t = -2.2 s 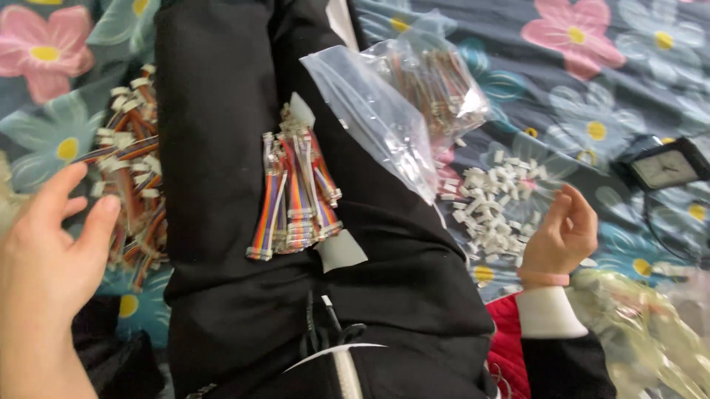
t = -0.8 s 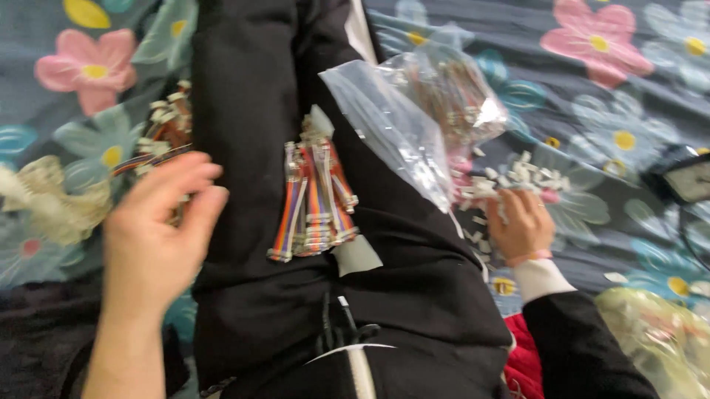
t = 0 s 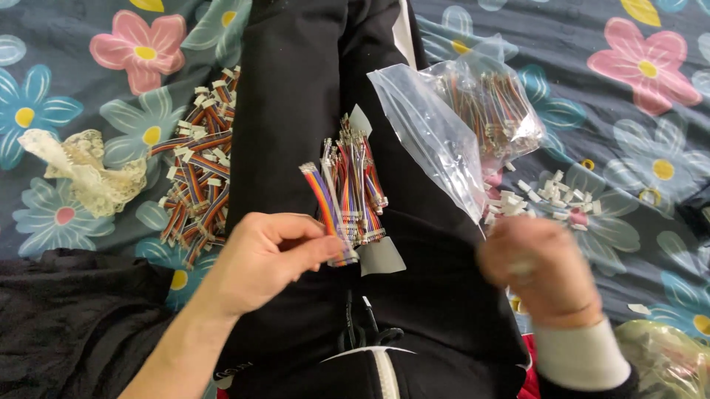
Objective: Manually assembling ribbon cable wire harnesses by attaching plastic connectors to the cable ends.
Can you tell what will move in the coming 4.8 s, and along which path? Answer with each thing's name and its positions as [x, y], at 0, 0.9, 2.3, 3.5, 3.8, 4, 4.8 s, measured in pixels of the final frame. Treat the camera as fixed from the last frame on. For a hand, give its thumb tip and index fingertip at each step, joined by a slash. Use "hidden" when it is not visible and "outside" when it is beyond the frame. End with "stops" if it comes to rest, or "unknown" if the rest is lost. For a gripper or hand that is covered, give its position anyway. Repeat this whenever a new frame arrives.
multicolored ribbon cable: [327, 213] [362, 275] [362, 271] [352, 285] [341, 288] [346, 288] [350, 274]
handful of white plastic connectors: [521, 267] [446, 273] [416, 268] [426, 274] [427, 275] [428, 273] [421, 272]
left hand: [342, 247]/[339, 259] [385, 261]/[405, 259] [373, 275]/[374, 292] [367, 289]/[360, 305] [363, 286]/[359, 304] [365, 287]/[356, 303] [368, 273]/[350, 299]
right hand: [511, 242]/[500, 239] [416, 238]/[394, 235] [387, 254]/[368, 235] [392, 279]/[379, 269] [392, 280]/[377, 271] [392, 279]/[378, 268] [377, 268]/[372, 261]

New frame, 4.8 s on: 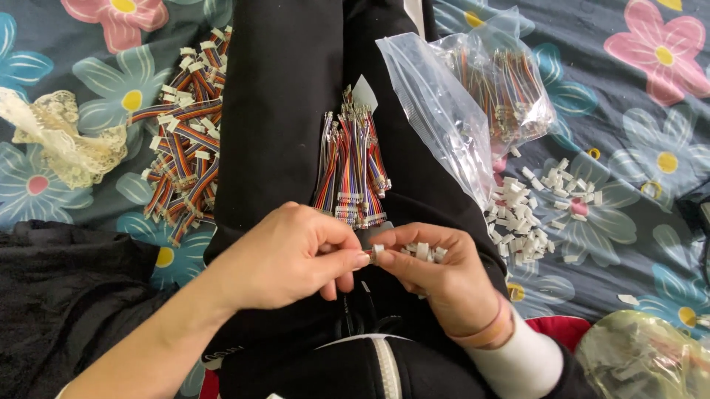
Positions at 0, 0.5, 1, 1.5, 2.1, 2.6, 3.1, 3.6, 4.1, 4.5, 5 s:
multicolored ribbon cable: [349, 259] [357, 251] [354, 249] [351, 251] [351, 226] [352, 202] [337, 244] [347, 274] [357, 266] stops
handful of white plastic connectors: [424, 258] [422, 257] [417, 258] [413, 259] [408, 266] [405, 257] [431, 256] [435, 237] [421, 252] [413, 260] [417, 279]
small white plastic connector: [378, 250] [379, 243] [373, 244] [371, 242] [356, 203] [341, 165] [335, 287] [324, 300] hidden hidden hidden
left hand: [370, 259]/[350, 285] [363, 254]/[349, 282] [357, 249]/[333, 267] [359, 253]/[345, 278] [348, 186]/[323, 202] [370, 243]/[382, 245] [354, 226]/[378, 218] [384, 251]/[388, 264] [375, 266]/[373, 288] [371, 267]/[379, 279] [368, 269]/[377, 277]
right hand: [378, 253]/[372, 245] [381, 246]/[374, 237] [374, 248]/[369, 239] [374, 247]/[367, 237] [387, 223]/[360, 238] [362, 254]/[354, 259] [377, 252]/[376, 270] [385, 222]/[375, 228] [407, 230]/[385, 222] [386, 240]/[366, 225] [383, 259]/[359, 253]

